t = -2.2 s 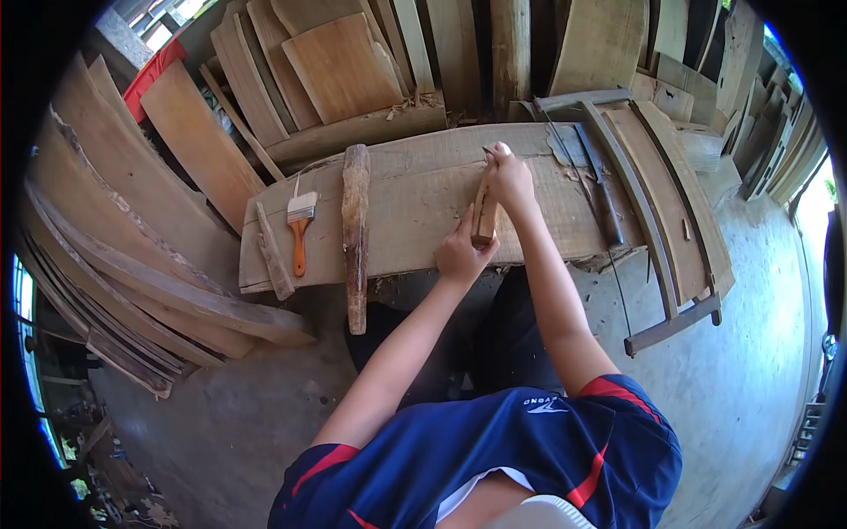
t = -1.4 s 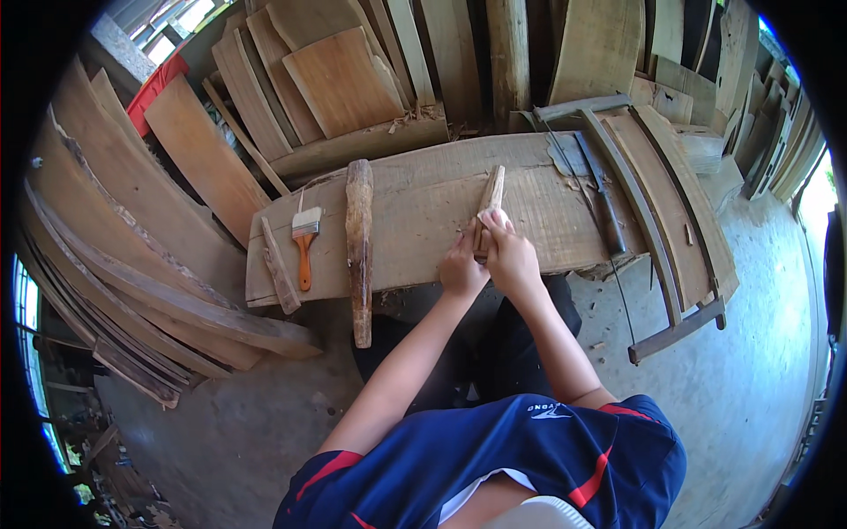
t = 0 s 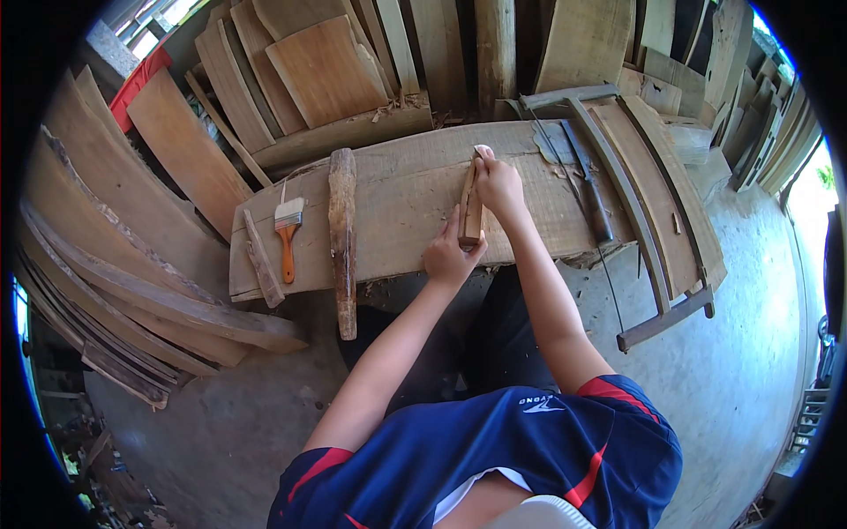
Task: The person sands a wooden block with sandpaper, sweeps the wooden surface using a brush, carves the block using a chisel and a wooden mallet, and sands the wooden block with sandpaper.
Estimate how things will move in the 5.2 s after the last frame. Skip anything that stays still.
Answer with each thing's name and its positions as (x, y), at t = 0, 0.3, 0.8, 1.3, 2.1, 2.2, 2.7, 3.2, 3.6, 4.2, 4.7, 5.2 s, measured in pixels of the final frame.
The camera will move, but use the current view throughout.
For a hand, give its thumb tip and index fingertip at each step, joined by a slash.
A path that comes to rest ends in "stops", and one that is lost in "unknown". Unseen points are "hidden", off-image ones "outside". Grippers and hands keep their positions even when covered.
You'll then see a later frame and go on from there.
small wooden block: (471, 209) (468, 191) (471, 184) (472, 180) (475, 205) (469, 208) (472, 208) (473, 211) (471, 194) stops
round sandpaper disc: (483, 152) (471, 206) (471, 199) (471, 197) (488, 151) (480, 150) (482, 151) (486, 164) (476, 199) (471, 193) (474, 190) (479, 190)
left hand: (482, 238)/(457, 204) (473, 243)/(451, 210) (473, 241)/(453, 211) (474, 241)/(453, 211) (484, 236)/(462, 205) (482, 236)/(458, 207) (483, 238)/(458, 207) (482, 238)/(457, 209) (477, 244)/(454, 208) (396, 276)/(371, 254) (365, 349)/(341, 340) outside
right hand: (477, 161)/(479, 159) (465, 218)/(467, 202) (464, 209)/(465, 197) (461, 206)/(461, 194) (479, 163)/(480, 161) (476, 160)/(477, 158) (476, 161)/(477, 161) (475, 179)/(475, 174) (470, 214)/(469, 201) (469, 207)/(468, 195) stops

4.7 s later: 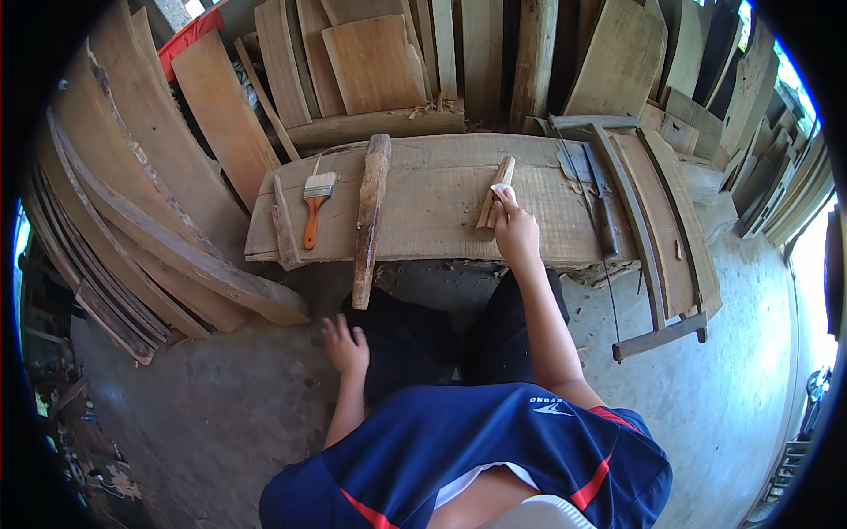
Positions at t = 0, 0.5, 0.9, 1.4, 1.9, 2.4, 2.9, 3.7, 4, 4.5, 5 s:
small wooden block: (495, 189) (495, 189) (495, 189) (495, 189) (495, 189) (495, 189) (495, 189) (497, 193) (498, 202) stops
round sandpaper disc: (503, 192) (508, 193) (503, 193) (502, 194) (503, 195) (502, 193) (501, 193) (500, 192) (509, 167) (511, 171) (506, 179)
left hand: (370, 329)/(348, 317) (245, 505)/(387, 428) (260, 526)/(529, 430) (261, 485)/(582, 428) (486, 255)/(481, 225) outside unknown
right hand: (500, 206)/(500, 196) (497, 205)/(497, 195) (497, 205)/(498, 196) (496, 206)/(497, 195) (499, 207)/(499, 196) (496, 206)/(497, 194) (496, 206)/(496, 193) (494, 206)/(493, 192) (501, 178)/(500, 171) (499, 182)/(500, 177) (499, 190)/(499, 184)

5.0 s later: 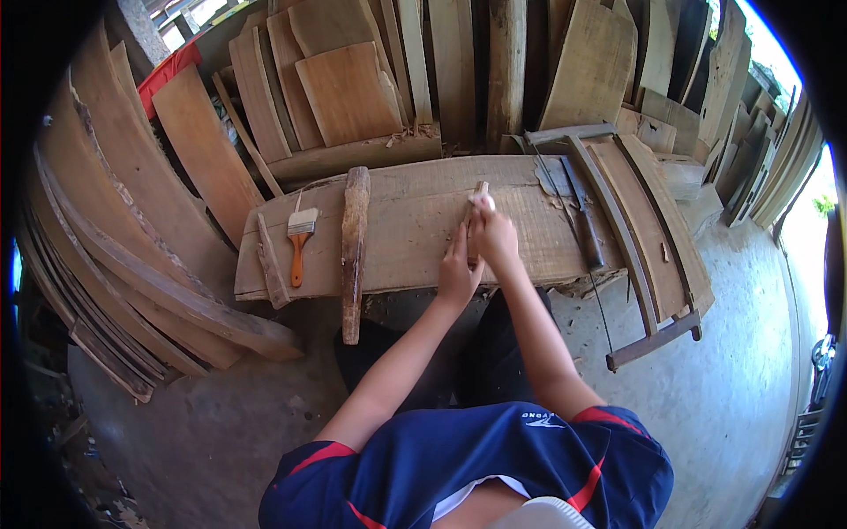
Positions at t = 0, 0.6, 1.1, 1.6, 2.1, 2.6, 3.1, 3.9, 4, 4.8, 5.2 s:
small wooden block: (474, 227) (479, 226) (476, 233) (475, 228) (473, 229) (474, 217) (471, 230) (452, 246) (452, 245) (448, 242) (473, 256)
round sandpaper disc: (482, 200) (489, 181) (486, 189) (486, 177) (481, 184) (503, 240) (529, 257) (509, 197) (510, 197) (469, 261) (457, 280)
left hand: (481, 254)/(463, 223) (484, 251)/(465, 220) (482, 255)/(464, 223) (482, 252)/(464, 221) (481, 253)/(462, 222) (479, 248)/(458, 219) (455, 260)/(448, 235) (451, 296)/(422, 248) (450, 296)/(422, 248) (453, 288)/(420, 246) (359, 256)/(350, 251)
right hand: (475, 212)/(475, 206) (480, 192)/(481, 188) (475, 200)/(476, 195) (479, 185)/(480, 190) (475, 192)/(476, 194) (511, 239)/(506, 244) (552, 249)/(548, 241) (510, 227)/(479, 190) (509, 226)/(477, 191) (487, 255)/(462, 248) (488, 252)/(462, 257)

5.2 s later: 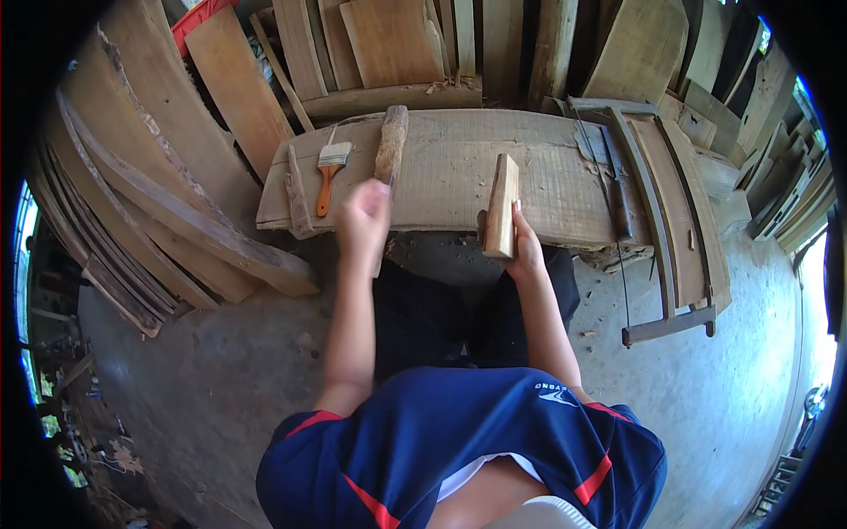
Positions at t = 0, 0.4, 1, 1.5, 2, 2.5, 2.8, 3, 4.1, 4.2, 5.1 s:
small wooden block: (502, 205) (501, 202) (497, 195) (503, 189) (504, 198) (502, 205) (506, 203) (505, 202) (505, 208) (496, 209) (542, 233)
round sandpaper disc: (483, 227) (485, 224) (484, 218) (486, 220) (489, 221) (487, 225) (491, 223) (491, 224) (487, 234) (489, 237) (513, 258)
orange-handled paintbrush: (330, 172) (319, 165) (441, 128) (485, 193) (467, 159) (471, 163) (471, 162) (472, 184) (416, 176) stops
left hand: (387, 192)/(378, 187) (322, 181)/(312, 187) (418, 150)/(413, 145) (445, 176)/(443, 176) (440, 163)/(437, 164) (434, 164)/(433, 159) (433, 171)/(433, 166) (438, 181)/(435, 177) (483, 217)/(468, 205) (507, 241)/(482, 210) (421, 207)/(403, 194)
right hand: (517, 204)/(491, 205) (517, 197)/(490, 198) (513, 184)/(493, 198) (520, 183)/(499, 197) (520, 184)/(501, 200) (516, 190)/(498, 202) (522, 188)/(502, 200) (521, 187)/(501, 203) (521, 204)/(493, 205) (511, 207)/(482, 213) (545, 226)/(527, 234)

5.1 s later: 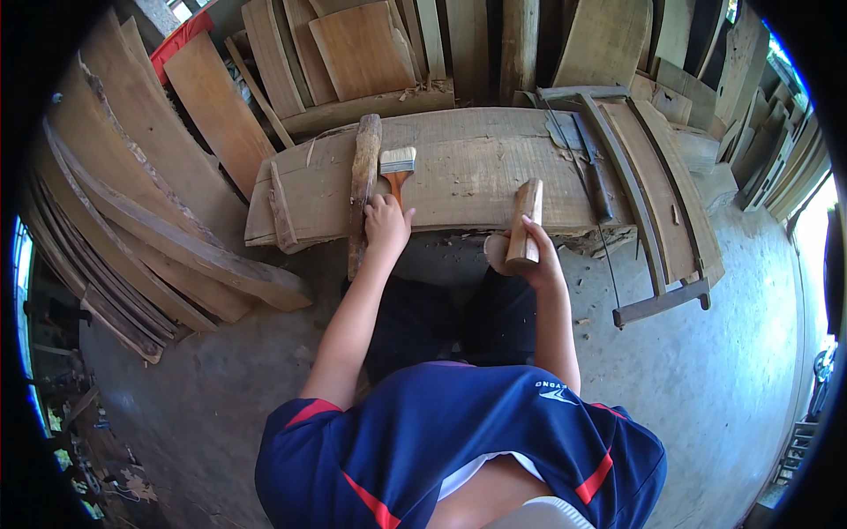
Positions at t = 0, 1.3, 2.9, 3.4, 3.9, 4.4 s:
orange-handled paintbrush: (396, 176) (475, 107) (421, 147) (400, 126) (397, 127) (399, 207)
left hand: (407, 210)/(388, 199) (475, 108)/(466, 105) (414, 107)/(405, 105) (394, 108)/(383, 101) (387, 111)/(378, 104) (387, 157)/(386, 149)

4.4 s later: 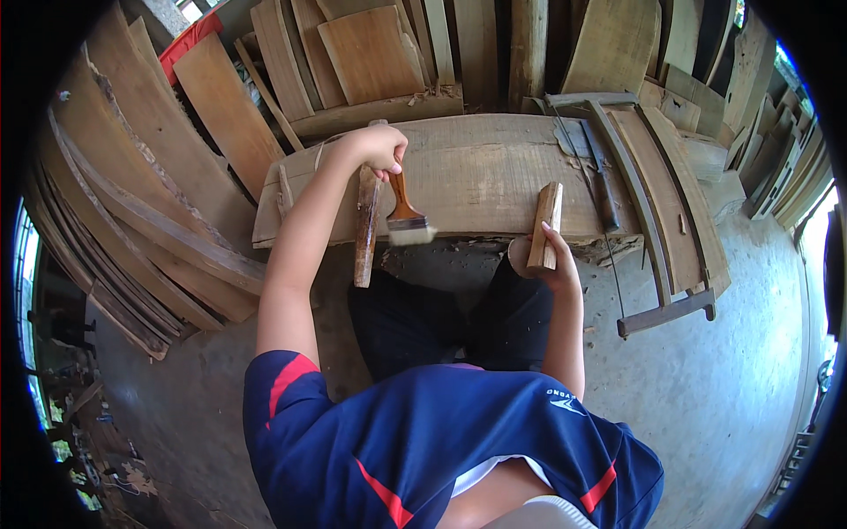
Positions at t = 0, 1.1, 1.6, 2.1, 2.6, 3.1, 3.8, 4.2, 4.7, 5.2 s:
small wooden block: (545, 226) (543, 210) (538, 203) (531, 226) (471, 209) (470, 196) (476, 201) (470, 183) (469, 185) (467, 190)
round sandpaper disc: (519, 255) (522, 242) (519, 236) (510, 262) (514, 237) (518, 211) (483, 162) (470, 191) (466, 195) (462, 215)
orange-handled paintbrush: (404, 213) (330, 174) stops
left hand: (392, 163)/(391, 154) (346, 293)/(338, 290) (330, 323)/(323, 313) (344, 311)/(341, 302) (492, 255)/(456, 213) (476, 229)/(453, 204) (483, 229)/(462, 206) (477, 229)/(455, 207) (474, 229)/(453, 208) (468, 227)/(453, 210)
right hand: (546, 223)/(531, 235) (539, 205)/(525, 212) (528, 193)/(517, 205) (531, 218)/(520, 223) (485, 205)/(468, 228) (517, 216)/(528, 207) (473, 175)/(472, 170) (467, 197)/(467, 189) (465, 203)/(465, 197) (463, 223)/(462, 214)

